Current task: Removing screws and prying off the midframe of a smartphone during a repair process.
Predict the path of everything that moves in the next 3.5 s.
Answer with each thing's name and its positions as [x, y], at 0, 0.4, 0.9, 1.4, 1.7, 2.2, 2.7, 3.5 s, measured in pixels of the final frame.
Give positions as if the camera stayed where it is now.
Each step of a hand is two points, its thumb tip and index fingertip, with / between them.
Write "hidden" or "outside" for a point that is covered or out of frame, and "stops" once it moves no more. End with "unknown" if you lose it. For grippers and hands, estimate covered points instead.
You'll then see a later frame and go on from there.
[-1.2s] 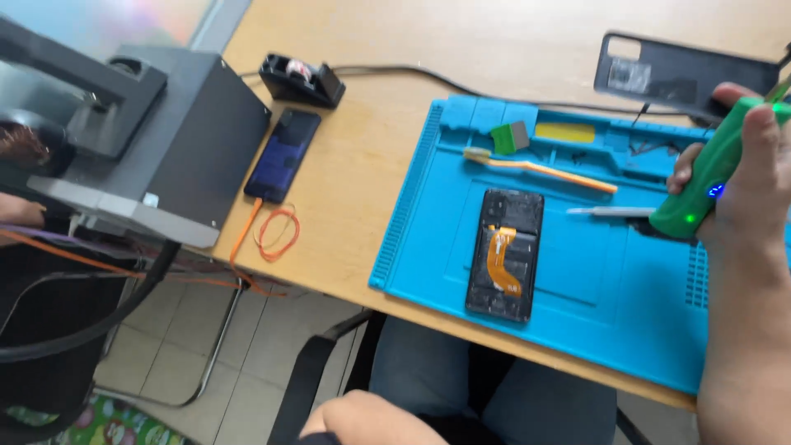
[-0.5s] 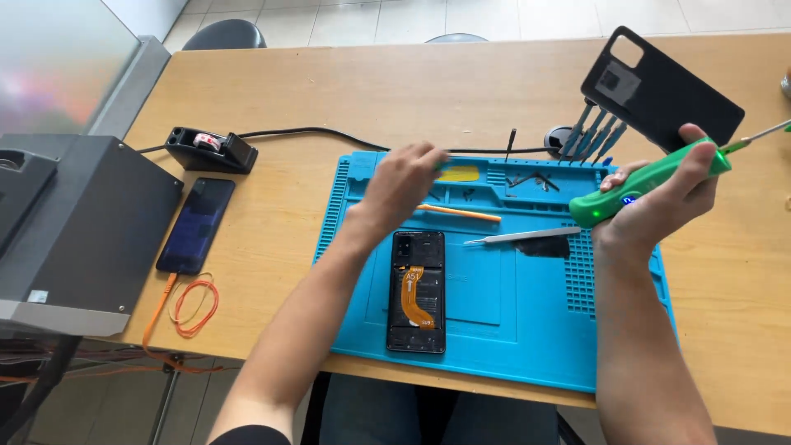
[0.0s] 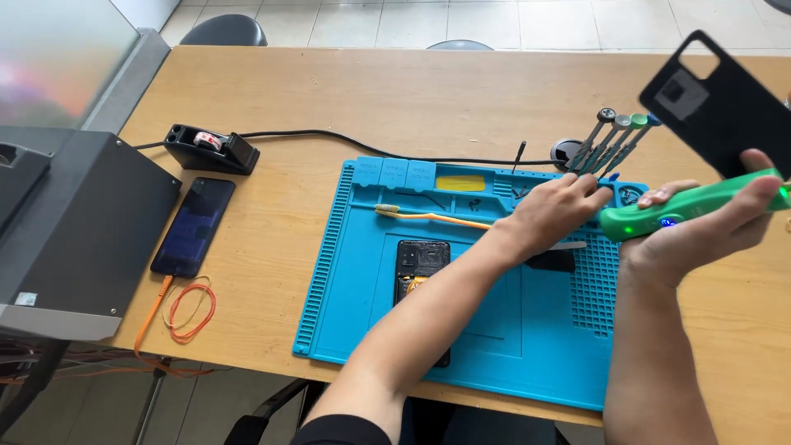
green electric rotary tool: [686, 208] [686, 207] [538, 233] [500, 247] [505, 245] [496, 253] [471, 262] [455, 276]
black phone back cover: [719, 109] [708, 110] [469, 200] [442, 208] [424, 224] [411, 248] [411, 277] [415, 282]
small green and metal pry card: [520, 191] [577, 204] stops
left hand: [580, 210]/[603, 197] [562, 204]/[596, 177] [398, 163]/[405, 149] [458, 262]/[434, 173] [419, 211]/[437, 185] [418, 203]/[432, 202] [419, 216]/[423, 217] [431, 216]/[423, 223]
right hand: [770, 184]/[733, 155] [768, 184]/[738, 157] [513, 221]/[504, 200] [471, 242]/[466, 214] [490, 223]/[472, 209] [482, 232]/[461, 229] [450, 282]/[443, 260] [427, 293]/[436, 262]

